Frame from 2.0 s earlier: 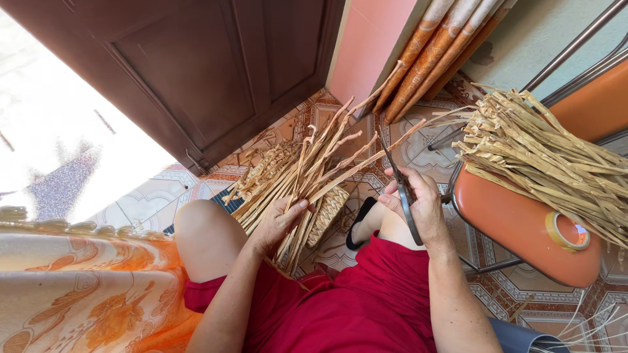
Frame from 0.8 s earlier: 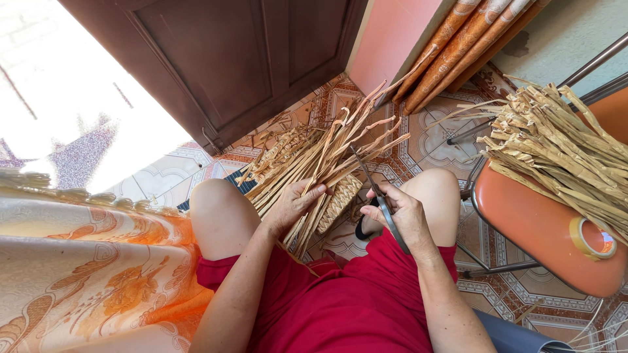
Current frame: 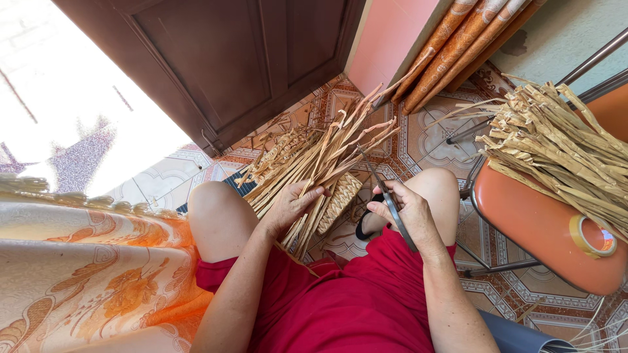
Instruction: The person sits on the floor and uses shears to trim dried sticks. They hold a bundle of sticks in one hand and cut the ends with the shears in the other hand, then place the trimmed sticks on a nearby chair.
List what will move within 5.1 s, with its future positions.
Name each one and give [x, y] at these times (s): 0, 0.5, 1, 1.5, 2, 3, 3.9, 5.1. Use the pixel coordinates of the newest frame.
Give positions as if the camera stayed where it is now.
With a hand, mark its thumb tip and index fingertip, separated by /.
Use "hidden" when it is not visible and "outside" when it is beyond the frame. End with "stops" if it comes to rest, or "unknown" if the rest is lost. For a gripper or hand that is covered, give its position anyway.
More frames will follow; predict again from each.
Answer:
metal shears with dark handles: [386, 193] [386, 191] [392, 189] [393, 189] [398, 187] [385, 193] [418, 180] [407, 176]
bundle of dried sticks: [325, 169] [323, 167] [333, 174] [335, 175] [345, 183] [335, 176] [334, 182] [318, 159]
left hand: [321, 189]/[327, 197] [318, 184]/[331, 196] [326, 193]/[335, 204] [329, 193]/[336, 203] [336, 202]/[340, 210] [331, 194]/[328, 190] [330, 200]/[326, 204] [322, 182]/[322, 188]
right hand: [369, 206]/[376, 193] [371, 207]/[377, 193] [373, 206]/[385, 184] [376, 206]/[387, 190] [379, 201]/[392, 184] [368, 209]/[383, 190] [397, 190]/[407, 177] [378, 193]/[389, 172]

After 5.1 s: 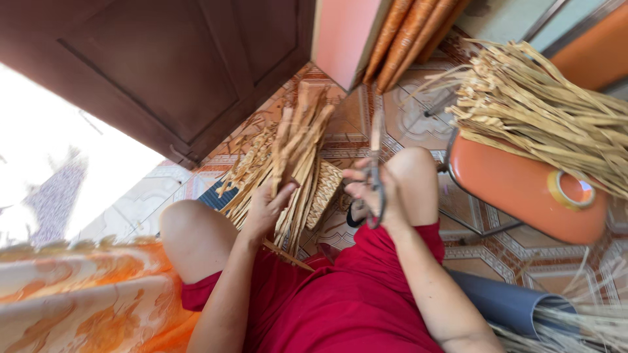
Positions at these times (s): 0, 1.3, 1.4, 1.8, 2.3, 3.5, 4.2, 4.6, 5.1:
metal shears with dark handles: [376, 163] [361, 168] [352, 177] [400, 180] [577, 121] [558, 119] [585, 120] [497, 102] [363, 132]
bundle of dried sticks: [285, 162] [299, 151] [311, 153] [421, 125] [582, 111] [554, 111] hidden hidden hidden
left hand: [293, 184]/[295, 190] [321, 208]/[325, 214] [330, 214]/[329, 217] [337, 225]/[324, 189] [318, 207]/[314, 188] [314, 204]/[312, 190] [316, 201]/[315, 190] [279, 185]/[275, 179] [262, 193]/[250, 189]
right hand: [351, 185]/[358, 162] [340, 187]/[348, 165] [332, 196]/[339, 171] [376, 173]/[384, 155] [623, 99]/[602, 97] [585, 108]/[578, 102] [584, 99]/[582, 108] [473, 116]/[480, 103] [355, 147]/[358, 133]

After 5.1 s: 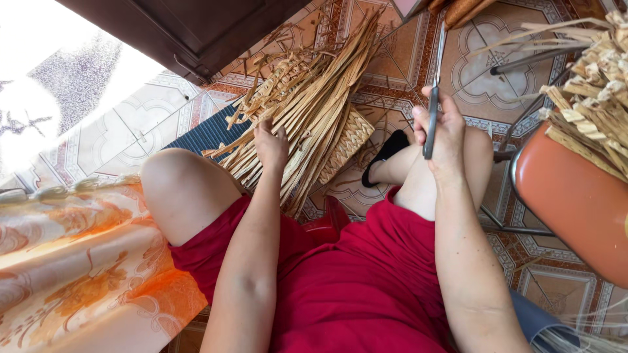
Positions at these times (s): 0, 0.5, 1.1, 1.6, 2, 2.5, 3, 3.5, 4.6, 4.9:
metal shears with dark handles: [434, 93] [421, 95] [417, 94] [420, 89] [421, 91] [432, 99] [401, 144] [436, 148] [372, 169] [422, 161]
bundle of dried sticks: hidden hidden [304, 108] [305, 54] [260, 62] [235, 104] [246, 122] [214, 90] [225, 104] [289, 99]
left hand: [284, 130]/[270, 121] [290, 140]/[279, 115] [291, 140]/[282, 131] [311, 96]/[310, 95] [309, 113]/[313, 111] [260, 100]/[270, 100] [284, 125]/[286, 115] [305, 134]/[309, 128] [251, 118]/[268, 118] [300, 138]/[312, 135]
right hand: [417, 111]/[426, 91] [405, 114]/[415, 95] [402, 113]/[415, 94] [403, 108]/[415, 90] [404, 109]/[415, 92] [415, 115]/[426, 95] [378, 164]/[394, 132] [375, 166]/[403, 152] [352, 186]/[357, 168] [392, 179]/[405, 154]

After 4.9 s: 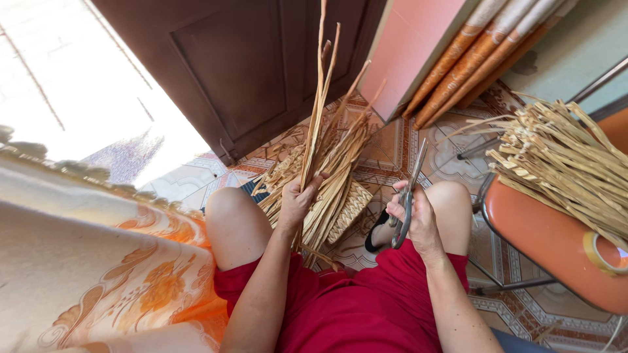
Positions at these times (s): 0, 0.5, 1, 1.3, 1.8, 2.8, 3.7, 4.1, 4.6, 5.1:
metal shears with dark handles: [409, 191] [409, 196] [421, 193] [414, 192] [432, 194] [433, 194] [432, 194] [405, 208] [406, 207] [429, 197]
bundle of dried sticks: [312, 152] [348, 166] [347, 164] [364, 174] [362, 173] [368, 179] stops
left hand: [320, 178]/[328, 177] [337, 200]/[343, 200] [338, 198]/[341, 198] [343, 207]/[347, 204] [339, 198]/[333, 210] [350, 210]/[353, 207] [343, 201]/[334, 214] [345, 200]/[347, 180] stops
right hand: [390, 206]/[396, 188] [391, 207]/[399, 188] [399, 203]/[409, 186] [394, 206]/[404, 190] [413, 203]/[419, 186] [411, 205]/[420, 190] [411, 205]/[420, 193] [390, 218]/[396, 206] [390, 217]/[393, 209] [409, 205]/[417, 192]

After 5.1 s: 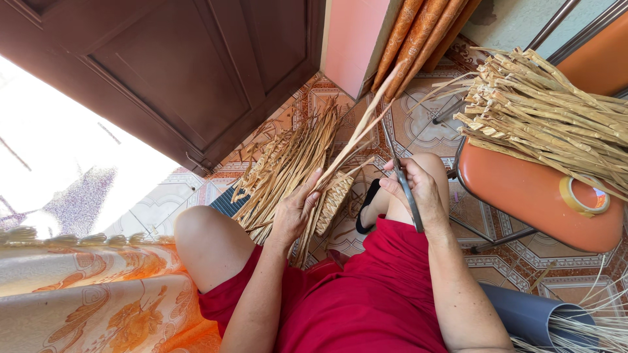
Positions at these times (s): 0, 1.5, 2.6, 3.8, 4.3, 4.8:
metal shears with dark handles: [399, 172] [440, 156] [323, 207] [594, 132] [559, 134] [518, 135]
bundle of dried sticks: [334, 165] [348, 183] [285, 139] [573, 120] hidden hidden
left hand: [319, 194]/[318, 171] [329, 204]/[334, 191] [280, 180]/[285, 165] [279, 173]/[282, 169] [263, 165]/[267, 161] [290, 180]/[289, 179]
right hand: [381, 184]/[387, 169] [419, 163]/[424, 158] [304, 207]/[310, 192] [618, 115]/[615, 113] unknown

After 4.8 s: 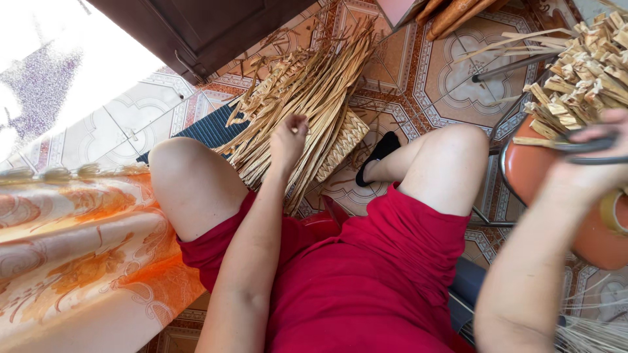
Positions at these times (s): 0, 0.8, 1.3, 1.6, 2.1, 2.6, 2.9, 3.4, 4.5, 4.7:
metal shears with dark handles: [599, 149] [420, 90] [419, 88] [420, 86] [418, 87] [419, 88] [419, 88] [419, 89] [432, 95] [447, 108]
bundle of dried sticks: hidden hidden [315, 119] [310, 111] [306, 86] [287, 65] [278, 56] [258, 55] [249, 100] [252, 108]
left hand: [304, 126]/[303, 123] [312, 167]/[300, 135] [298, 155]/[296, 142] [304, 145]/[292, 135] [294, 136]/[291, 128] [298, 110]/[297, 104] [301, 109]/[301, 101] [310, 101]/[313, 96] [265, 90]/[266, 86] [274, 98]/[276, 98]
right hand: [595, 126]/[616, 117] [403, 101]/[408, 92] [402, 99]/[406, 92] [403, 98]/[408, 90] [403, 96]/[408, 88] [404, 97]/[410, 88] [404, 97]/[410, 88] [404, 98]/[411, 89] [418, 106]/[420, 94] [428, 118]/[432, 99]

